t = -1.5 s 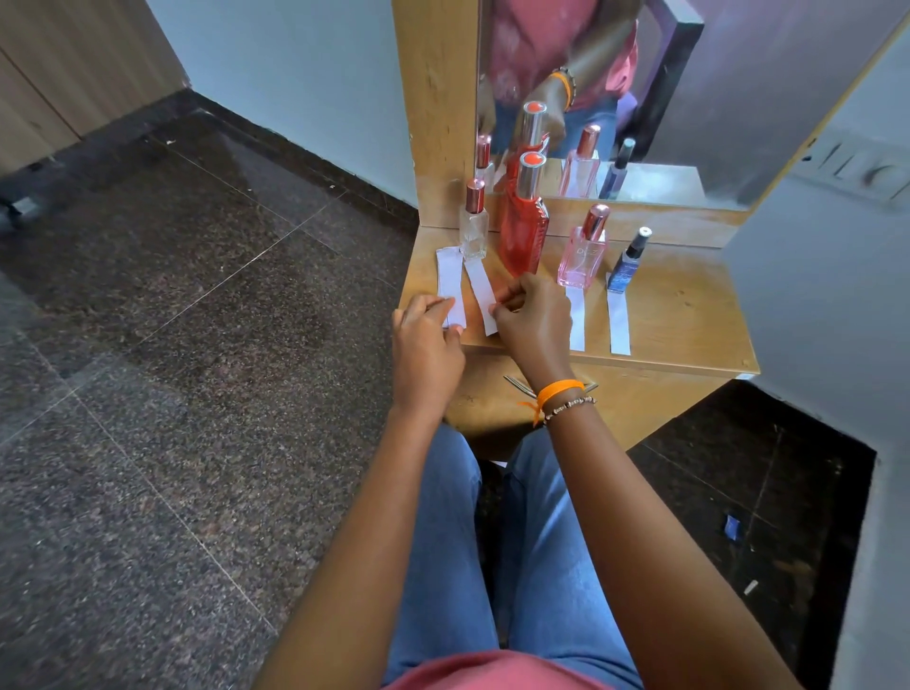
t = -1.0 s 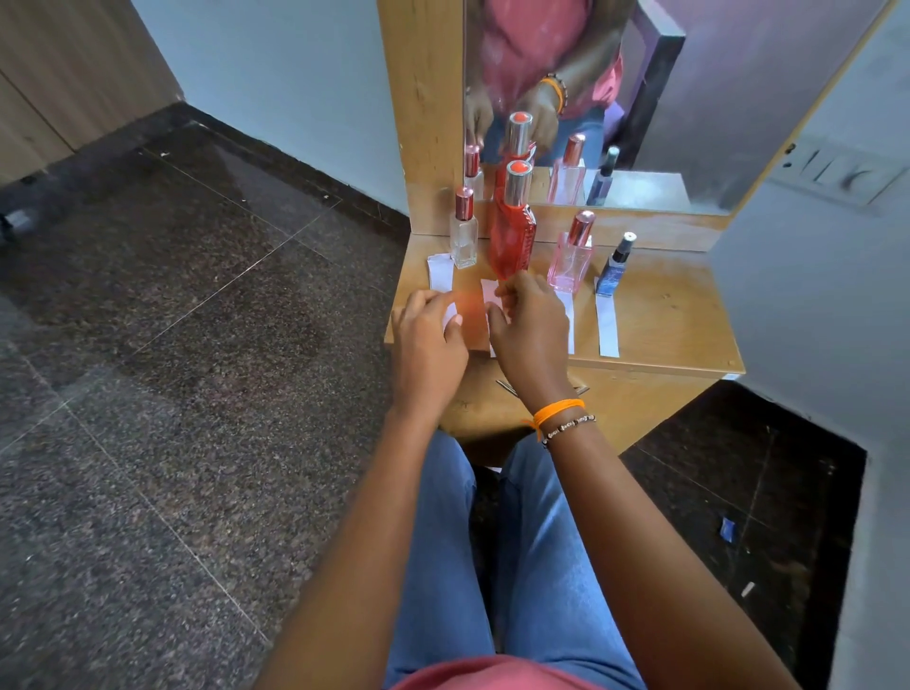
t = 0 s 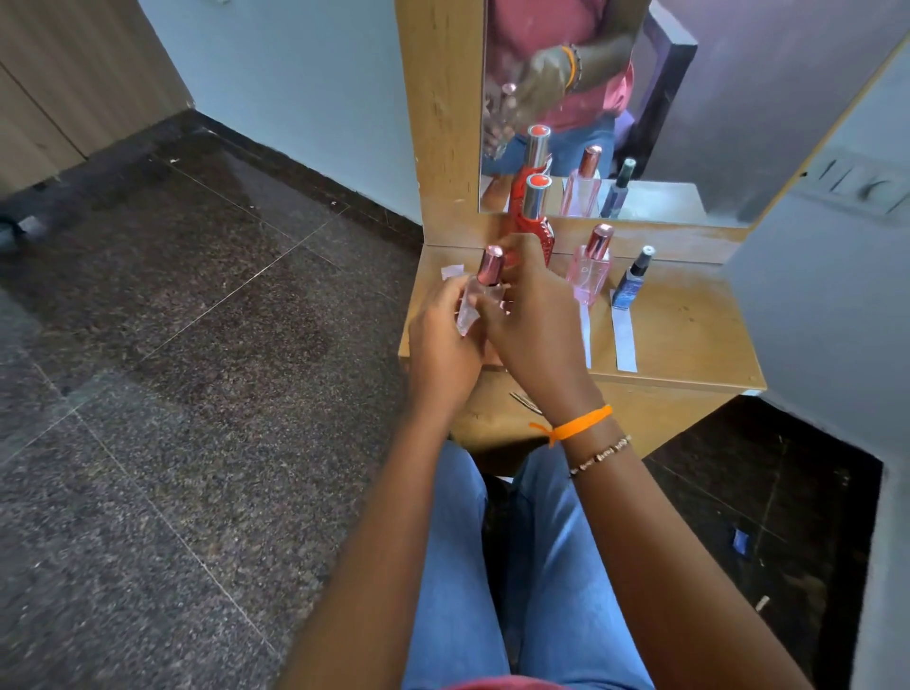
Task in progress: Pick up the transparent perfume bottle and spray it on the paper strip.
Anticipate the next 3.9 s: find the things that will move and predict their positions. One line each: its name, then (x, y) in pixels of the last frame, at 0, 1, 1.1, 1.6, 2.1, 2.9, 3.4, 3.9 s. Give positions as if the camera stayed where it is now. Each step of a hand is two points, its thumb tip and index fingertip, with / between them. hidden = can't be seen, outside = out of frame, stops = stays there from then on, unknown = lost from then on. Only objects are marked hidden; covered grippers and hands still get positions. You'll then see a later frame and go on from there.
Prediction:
clear glass perfume bottle: (475, 304) (514, 320) (530, 315) (576, 322) (577, 335) (589, 326) (601, 326) (582, 334)
rose-gold perfume cap: (489, 265) (552, 320) (552, 319) (555, 319) (555, 319) (555, 319) hidden hidden
white paper strip: hidden (529, 351) (529, 351) (529, 351) (535, 335) (554, 362) (583, 376) (591, 384)
left hand: (483, 308)/(489, 282) (528, 322)/(517, 298) (543, 319)/(534, 302) (511, 315)/(508, 289) (504, 311)/(494, 271) (527, 322)/(542, 311) (551, 329)/(552, 295) (561, 340)/(555, 296)
right hand: (477, 283)/(496, 254) (548, 323)/(545, 279) (528, 349)/(533, 286) (558, 347)/(572, 291) (565, 352)/(559, 307) (560, 332)/(586, 269) (574, 341)/(586, 275) (566, 345)/(568, 283)

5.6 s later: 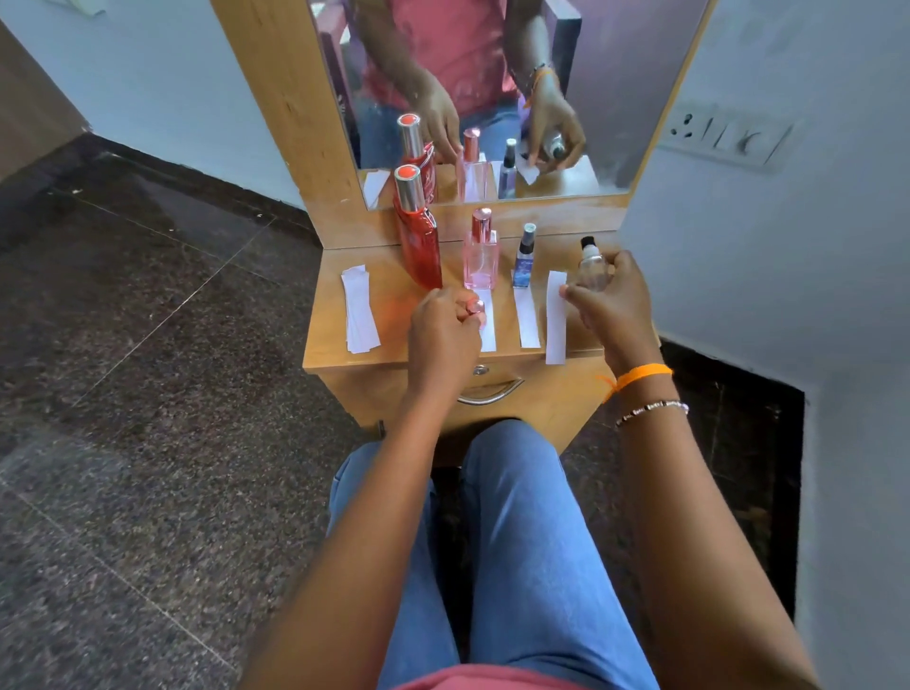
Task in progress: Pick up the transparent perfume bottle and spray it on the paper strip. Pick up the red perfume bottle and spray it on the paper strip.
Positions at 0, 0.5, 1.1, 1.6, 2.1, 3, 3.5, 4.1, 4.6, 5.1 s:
clear glass perfume bottle: (593, 272) (584, 268) (561, 315) (552, 323) (545, 304) (564, 296) (566, 252) (562, 260) stops
rose-gold perfume cap: (472, 307) (501, 303) (521, 251) (538, 270) (552, 251) (586, 243) (578, 210) (572, 223) stops
left hand: (474, 317)/(479, 309) (506, 309)/(507, 299) (518, 236)/(529, 243) (531, 250)/(542, 251) (555, 342)/(560, 296) (554, 332)/(538, 289) (504, 322)/(512, 299) (402, 324)/(413, 296) (351, 345)/(349, 314) (355, 345)/(344, 307)
right hand: (564, 287)/(587, 267) (564, 283)/(585, 254) (577, 265)/(542, 260) (555, 288)/(537, 236) (556, 285)/(556, 225) (572, 299)/(585, 238) (575, 256)/(588, 212) (511, 302)/(508, 293) (365, 323)/(377, 313) (367, 317)/(369, 309)

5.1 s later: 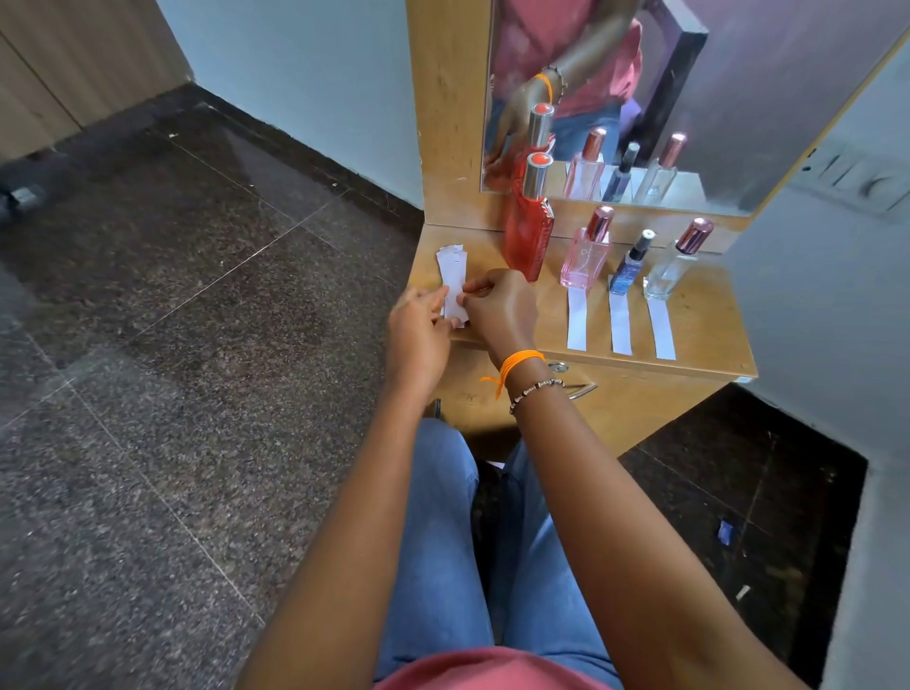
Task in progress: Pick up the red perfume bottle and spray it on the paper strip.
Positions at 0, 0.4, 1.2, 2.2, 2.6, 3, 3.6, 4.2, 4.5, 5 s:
red perfume bottle: (528, 238) (528, 238) (528, 238) (526, 229) (539, 300) (546, 319) (547, 360) (499, 319) (514, 316) (597, 315)
silver cap with red top: (536, 174) (536, 174) (536, 174) (536, 171) (558, 221) (595, 267) (607, 251) (552, 309) stops
white paper strip: (454, 286) (453, 286) (499, 307) (522, 286) stops
left hand: (447, 319)/(442, 282) (453, 322)/(445, 284) (467, 319)/(489, 296) (504, 315)/(514, 315) (545, 274)/(543, 254) (568, 309)/(561, 280) (556, 333)/(561, 315) (497, 296)/(501, 273) (513, 286)/(518, 266) (508, 287)/(493, 251)
right hand: (463, 295)/(464, 288) (459, 294)/(465, 291) (503, 315)/(517, 322) (543, 225)/(571, 162) (558, 282)/(572, 220) (573, 227)/(622, 222) (604, 257)/(632, 210) (549, 332)/(548, 298) (578, 291)/(576, 277) (616, 302)/(616, 277)

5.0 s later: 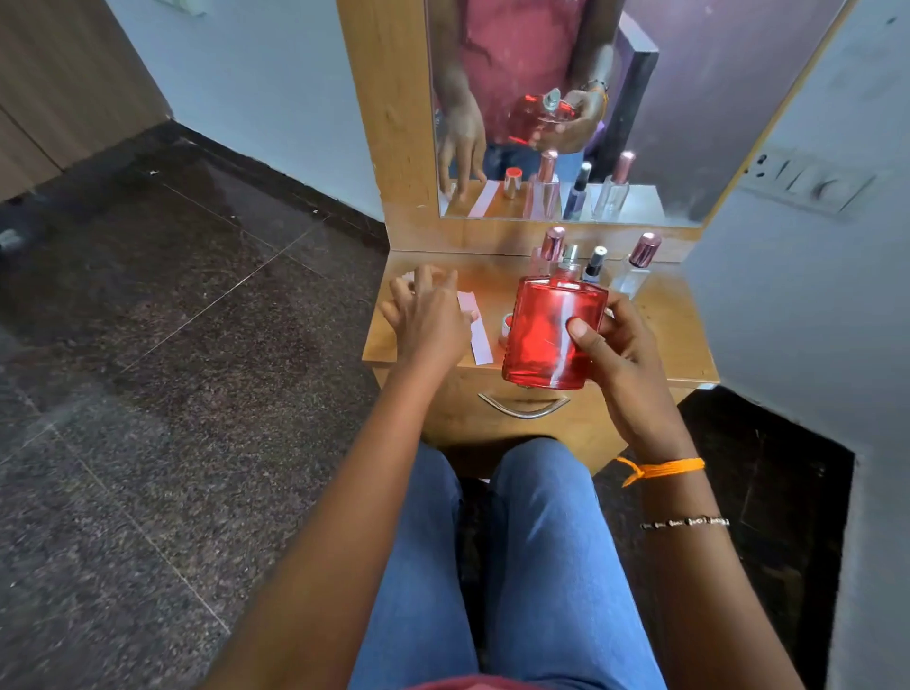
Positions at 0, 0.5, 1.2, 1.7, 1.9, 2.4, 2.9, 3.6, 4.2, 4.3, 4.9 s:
red perfume bottle: (553, 333) (541, 338) (559, 384) (580, 402) (582, 415) (578, 416) (590, 381) (594, 372) (583, 352) (561, 325) (478, 286)
white paper strip: (473, 327) (483, 325) (494, 358) (519, 383) (525, 397) (522, 388) (525, 399) (529, 409) (503, 394) (490, 391) (434, 372)
left hand: (471, 309)/(455, 274) (469, 315)/(471, 291) (491, 337)/(480, 341) (525, 363)/(516, 332) (530, 378)/(524, 346) (516, 351)/(524, 357) (528, 355)/(533, 319) (540, 361)/(544, 323) (509, 347)/(508, 317) (494, 343)/(491, 314) (456, 342)/(441, 314)
right hand: (567, 321)/(568, 296) (557, 324)/(553, 297) (539, 373)/(566, 330) (553, 404)/(556, 316) (558, 417)/(551, 337) (553, 413)/(549, 330) (557, 394)/(555, 301) (557, 382)/(548, 301) (577, 337)/(600, 263) (551, 308)/(594, 241) (465, 281)/(488, 216)

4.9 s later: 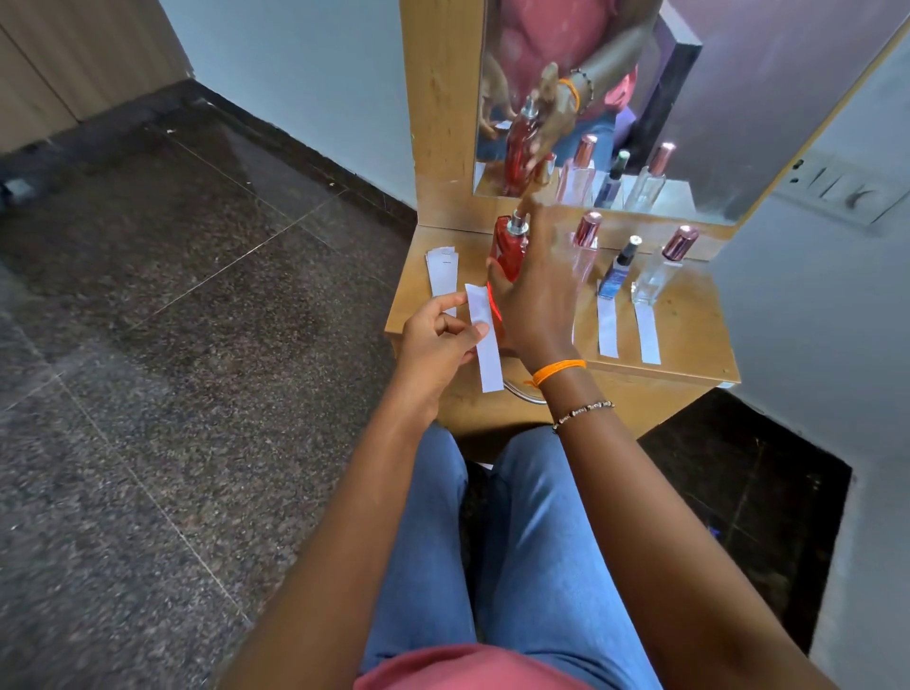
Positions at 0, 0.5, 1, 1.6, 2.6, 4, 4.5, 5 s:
silver cap with red top: (542, 309) (542, 309) (542, 309) (542, 309) (542, 309) (518, 214) stops
white paper strip: (485, 337) (519, 351) (655, 353) (695, 327) stops
left hand: (483, 320)/(469, 291) (518, 333)/(507, 302) (595, 342)/(596, 322) (625, 342)/(632, 329) (618, 345)/(626, 331) (542, 276)/(513, 220) (536, 283)/(510, 231) (534, 296)/(507, 225)
right hand: (497, 260)/(528, 195) (541, 318)/(564, 300) (658, 339)/(683, 327) (703, 319)/(696, 306) (699, 311)/(683, 295) (537, 224)/(518, 212) (533, 211)/(521, 207) (520, 231)/(492, 204)

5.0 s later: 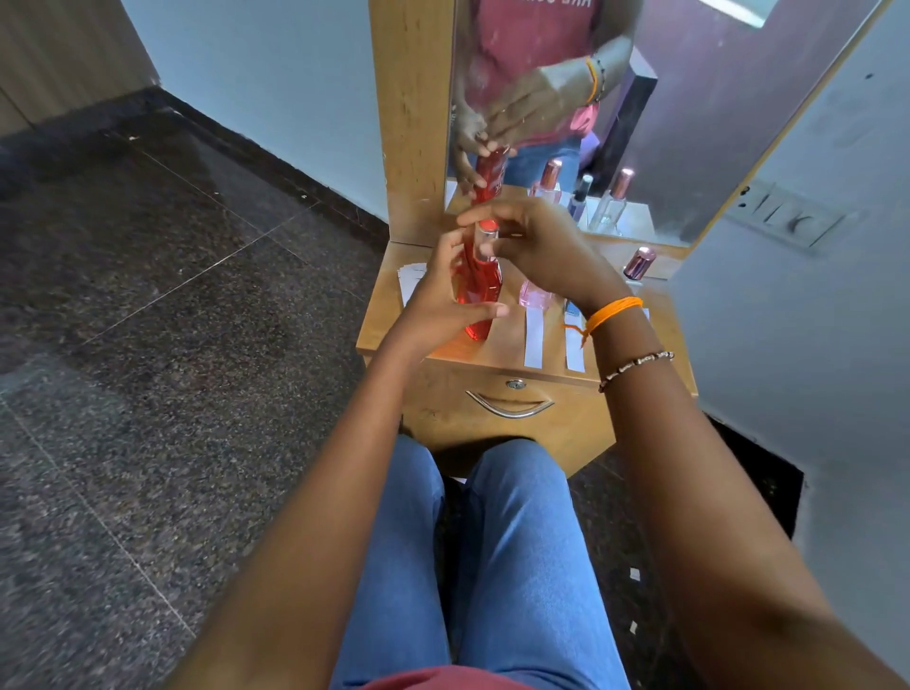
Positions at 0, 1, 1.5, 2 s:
red perfume bottle: (478, 289) (534, 314) (690, 312) (670, 292)
silver cap with red top: (486, 239) (566, 265) (752, 264) (716, 243)
left hand: (504, 312)/(478, 243) (554, 344)/(529, 266) (552, 341)/(553, 306) (537, 332)/(537, 305)
right hand: (490, 250)/(463, 223) (535, 319)/(541, 312) (696, 302)/(710, 300) (675, 274)/(687, 275)

